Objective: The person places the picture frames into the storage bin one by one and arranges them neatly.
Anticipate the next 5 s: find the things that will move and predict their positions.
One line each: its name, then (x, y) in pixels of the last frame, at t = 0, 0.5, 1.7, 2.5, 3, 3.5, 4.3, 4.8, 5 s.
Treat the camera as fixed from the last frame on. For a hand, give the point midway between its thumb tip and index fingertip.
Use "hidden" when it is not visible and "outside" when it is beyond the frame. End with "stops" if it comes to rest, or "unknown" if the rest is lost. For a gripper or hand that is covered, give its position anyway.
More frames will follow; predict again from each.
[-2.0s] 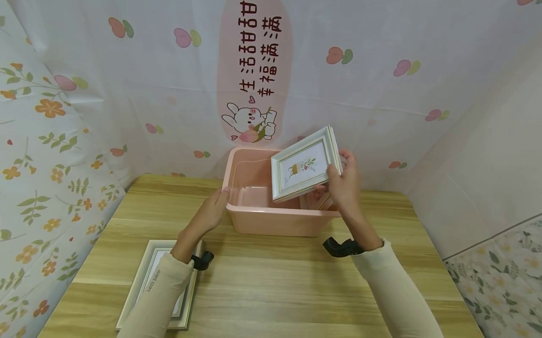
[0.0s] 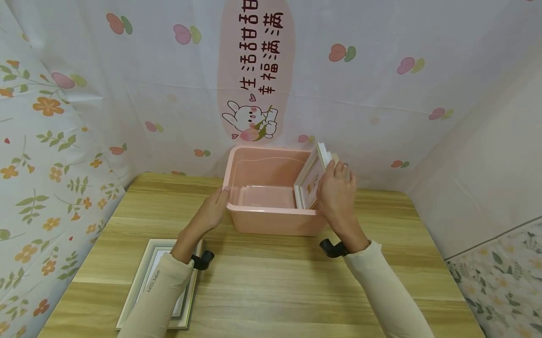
left hand: (231, 185) (230, 185) (230, 185) (221, 198) (206, 242) (198, 248) (190, 244) (191, 241) (192, 239)
right hand: (332, 168) (331, 175) (341, 194) (343, 198) stops

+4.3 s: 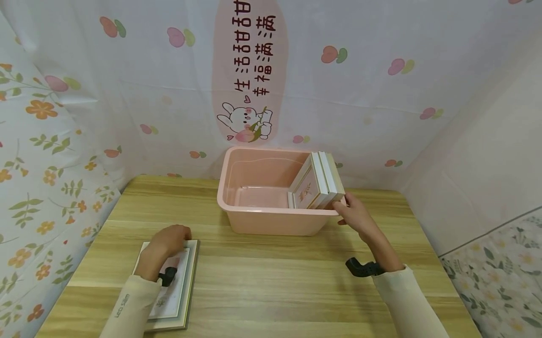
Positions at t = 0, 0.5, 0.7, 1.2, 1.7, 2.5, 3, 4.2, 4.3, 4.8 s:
blue-edged picture frame: (162, 284) (162, 284) (162, 283) (165, 277) (176, 249) (213, 231) (216, 230) (221, 228) stops
left hand: (187, 246) (187, 242) (188, 241) (191, 236) (198, 218) (220, 226) (233, 224) (228, 216) stops

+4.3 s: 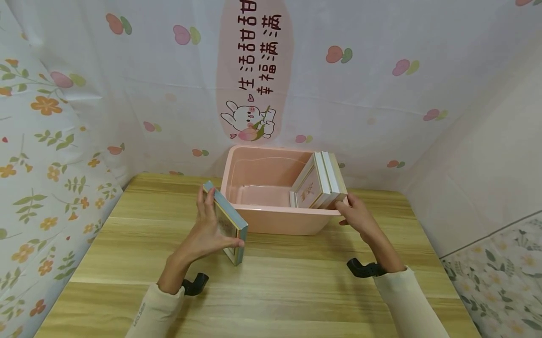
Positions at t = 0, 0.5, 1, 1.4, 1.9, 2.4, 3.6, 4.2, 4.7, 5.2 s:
blue-edged picture frame: (226, 225) (226, 224) (225, 223) (225, 223) (219, 219) (204, 192) (260, 135) (288, 158) (299, 167) (308, 175)
left hand: (232, 215) (231, 215) (234, 217) (234, 220) (228, 214) (212, 187) (269, 127) (301, 147) (314, 163) (325, 172)

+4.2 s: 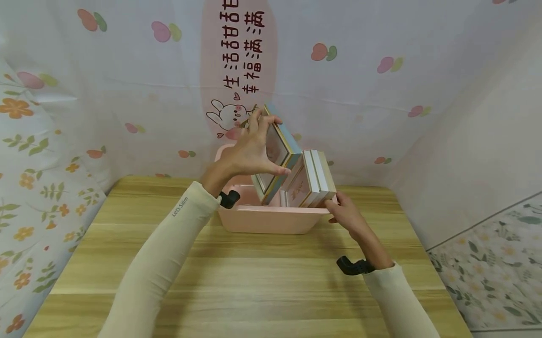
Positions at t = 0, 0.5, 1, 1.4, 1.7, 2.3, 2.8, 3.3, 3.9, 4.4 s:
blue-edged picture frame: (275, 158) (287, 166) (296, 173) (299, 176) (297, 176) (301, 180) (300, 183) (299, 182) stops
left hand: (288, 146) (302, 162) (314, 170) (317, 173) (318, 172) (317, 176) (312, 183) (313, 185) (298, 170) (266, 155)

